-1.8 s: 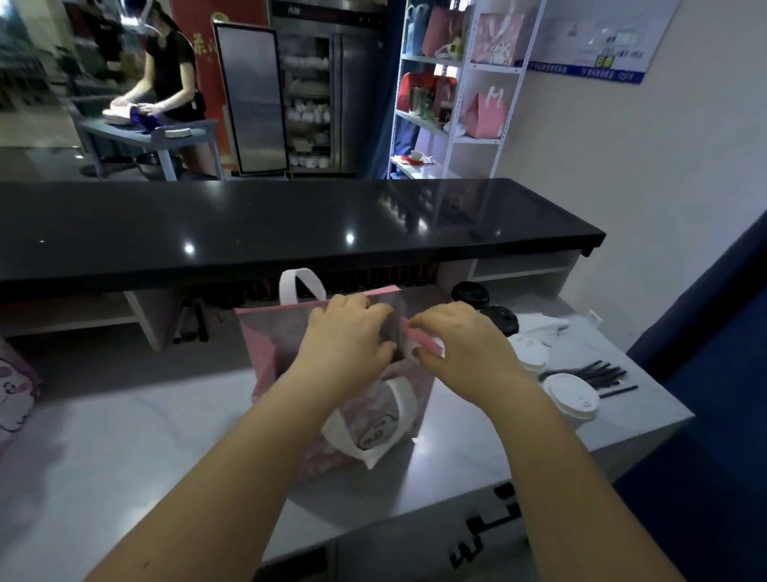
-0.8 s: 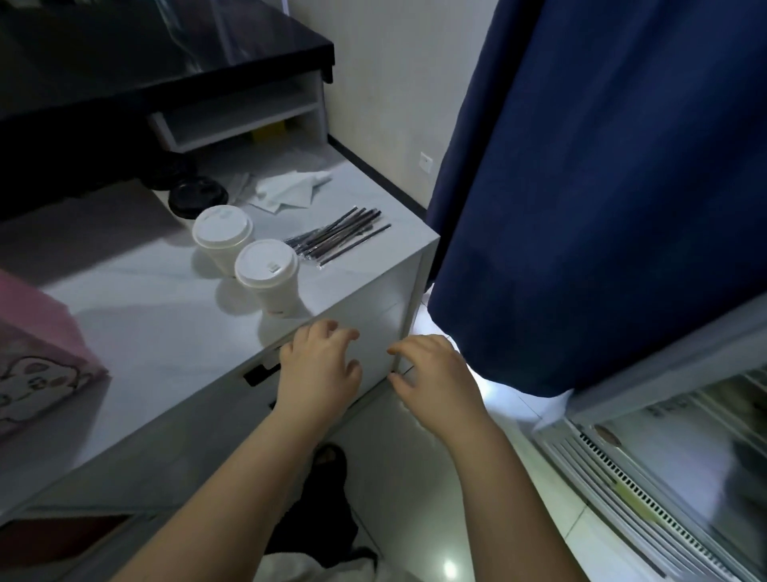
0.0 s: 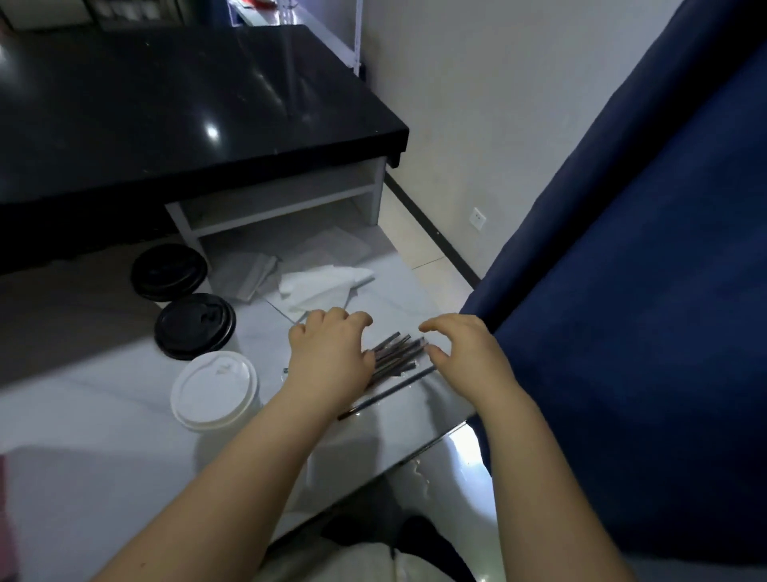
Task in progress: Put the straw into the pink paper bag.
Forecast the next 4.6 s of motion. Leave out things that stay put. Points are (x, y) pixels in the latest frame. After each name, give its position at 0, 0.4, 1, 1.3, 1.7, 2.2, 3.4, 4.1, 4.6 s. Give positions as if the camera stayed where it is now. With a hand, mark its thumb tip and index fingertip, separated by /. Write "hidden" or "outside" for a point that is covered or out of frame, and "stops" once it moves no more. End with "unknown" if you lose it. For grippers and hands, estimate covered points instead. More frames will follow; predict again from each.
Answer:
black wrapped straws: (383, 347) (383, 347) (352, 340) (352, 355) (348, 327) (353, 303) (275, 303) outside hidden
left hand: (366, 343)/(367, 311) (325, 325)/(312, 295) (335, 343)/(320, 316) (336, 347)/(321, 323) (325, 343)/(311, 316) (324, 333)/(307, 305) (262, 339)/(243, 307) outside unknown
right hand: (428, 342)/(418, 323) (374, 338)/(363, 339) (381, 326)/(373, 327) (362, 354)/(362, 353) (367, 335)/(375, 332) (378, 310)/(369, 317) (305, 310)/(301, 329) outside outside

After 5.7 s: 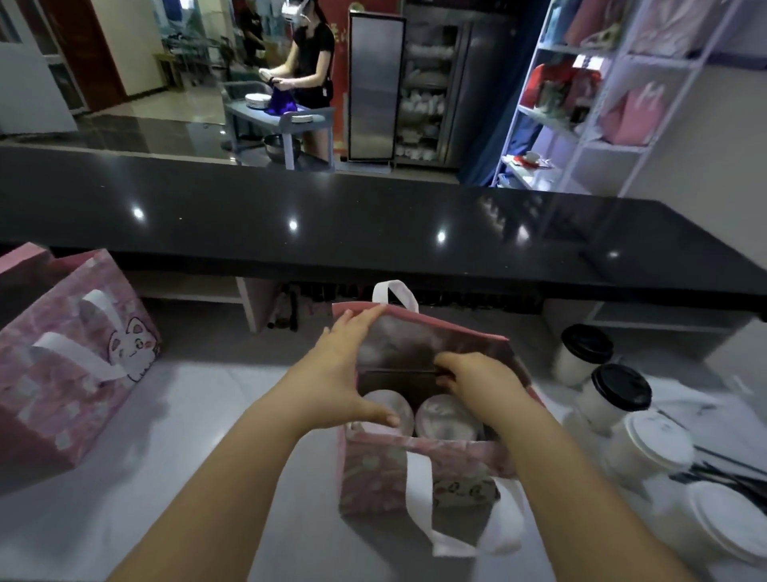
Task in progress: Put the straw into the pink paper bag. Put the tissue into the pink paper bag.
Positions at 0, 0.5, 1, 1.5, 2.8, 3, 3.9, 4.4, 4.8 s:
white tissue: (677, 392) (677, 392) (677, 392) (677, 392) (677, 392) (673, 393) (718, 351) (716, 386) (678, 452)
left hand: (401, 420)/(385, 303) (394, 355)/(402, 321) (588, 411)/(585, 377) outside (706, 405)/(688, 386) (702, 398)/(686, 379) (716, 357)/(697, 338) (710, 401)/(690, 363) (644, 505)/(623, 448)
right hand: (440, 373)/(428, 363) (431, 375)/(428, 346) (612, 434)/(612, 400) outside (708, 398)/(689, 390) (693, 398)/(677, 378) (738, 365)/(736, 360) (741, 397)/(737, 386) (704, 457)/(698, 451)

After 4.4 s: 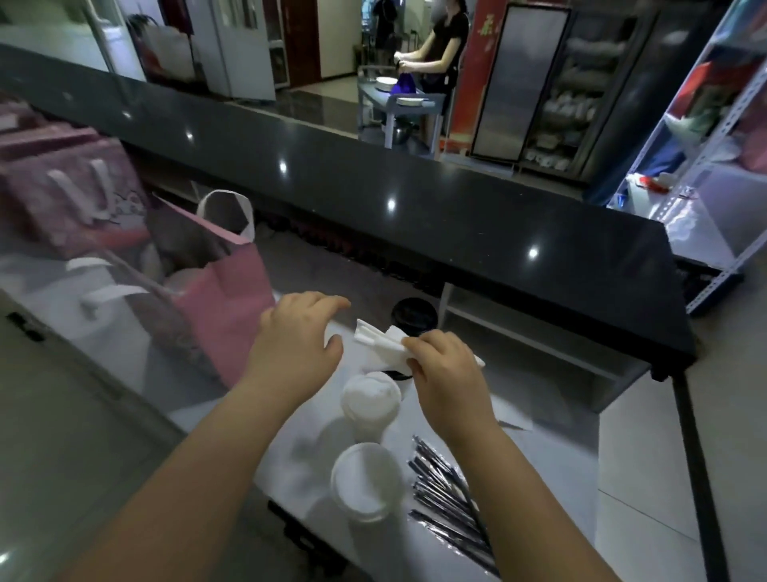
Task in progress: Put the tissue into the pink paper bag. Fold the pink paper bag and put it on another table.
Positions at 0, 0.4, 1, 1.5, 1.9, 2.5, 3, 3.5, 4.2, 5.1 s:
pink paper bag with cat print: (192, 300) (192, 300) (192, 300) (184, 297) (176, 279) (148, 266) (151, 264) (167, 268) (173, 277) (166, 279)
white tissue: (389, 344) (235, 335) (132, 215) (158, 217) (154, 236) (154, 236) hidden hidden hidden hidden
left hand: (334, 333)/(343, 299) (161, 336)/(182, 300) (109, 236)/(121, 210) (148, 233)/(165, 194) (157, 245)/(178, 195) (111, 231)/(133, 218) (127, 234)/(142, 227) (149, 227)/(153, 228) (175, 235)/(164, 224) (190, 238)/(203, 229)
right hand: (422, 372)/(413, 355) (271, 357)/(260, 345) (164, 231)/(159, 219) (182, 228)/(175, 222) (213, 235)/(213, 223) (223, 293)/(231, 277) (203, 276)/(208, 273) (240, 274)/(225, 264) (252, 286)/(234, 249) (204, 254)/(203, 245)

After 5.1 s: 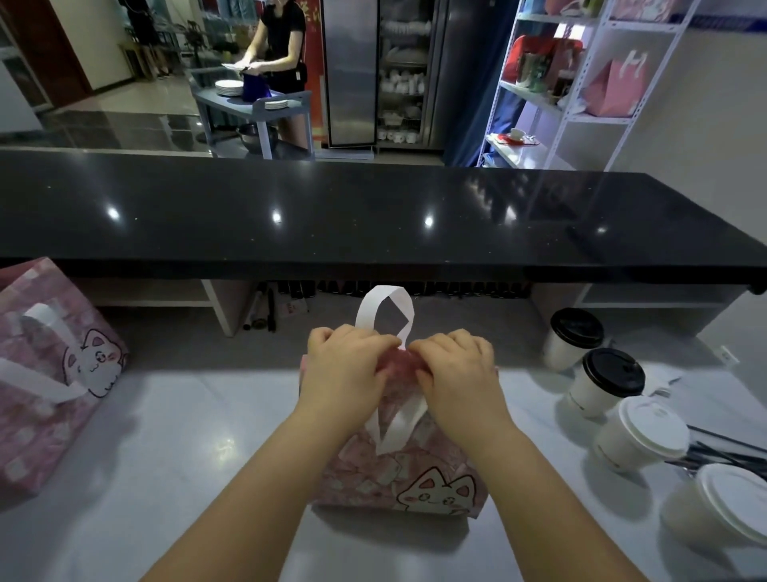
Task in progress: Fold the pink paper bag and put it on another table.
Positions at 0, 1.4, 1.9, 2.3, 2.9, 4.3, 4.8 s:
pink paper bag with cat print: (401, 432) (401, 432) (401, 433) (404, 437) (396, 428) (379, 412) (191, 456)
left hand: (389, 361)/(402, 341) (316, 369)/(330, 363) (326, 380)/(323, 371) (333, 381)/(330, 382) (334, 376)/(323, 356) (314, 502)/(310, 490) outside
right hand: (420, 373)/(412, 361) (486, 360)/(468, 352) (362, 421)/(376, 419) (379, 429)/(377, 432) (379, 438)/(389, 444) (451, 438)/(452, 433) (316, 428)/(303, 419)

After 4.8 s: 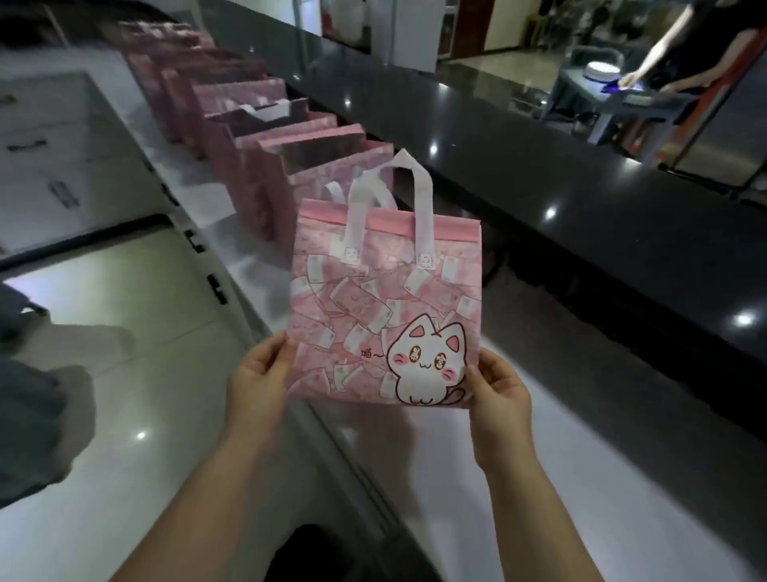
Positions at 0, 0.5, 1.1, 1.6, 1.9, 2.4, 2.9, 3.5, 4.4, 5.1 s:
pink paper bag with cat print: (383, 306) (78, 228) outside outside outside outside outside outside outside outside
left hand: (293, 342)/(294, 329) outside outside outside outside outside outside outside outside outside
right hand: (463, 365)/(460, 349) (181, 241)/(173, 225) (1, 131)/outside outside outside outside outside outside outside outside

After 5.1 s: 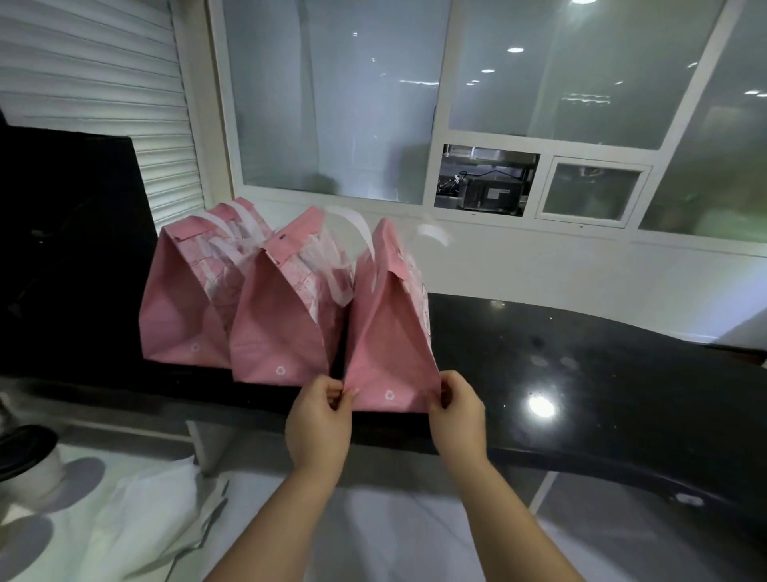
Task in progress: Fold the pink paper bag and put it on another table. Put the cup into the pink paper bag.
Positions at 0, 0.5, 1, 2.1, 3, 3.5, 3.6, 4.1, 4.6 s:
left hand: (356, 390)/(346, 396) (392, 425)/(383, 410) outside unknown
right hand: (434, 392)/(428, 392) (448, 463)/(449, 432) outside unknown

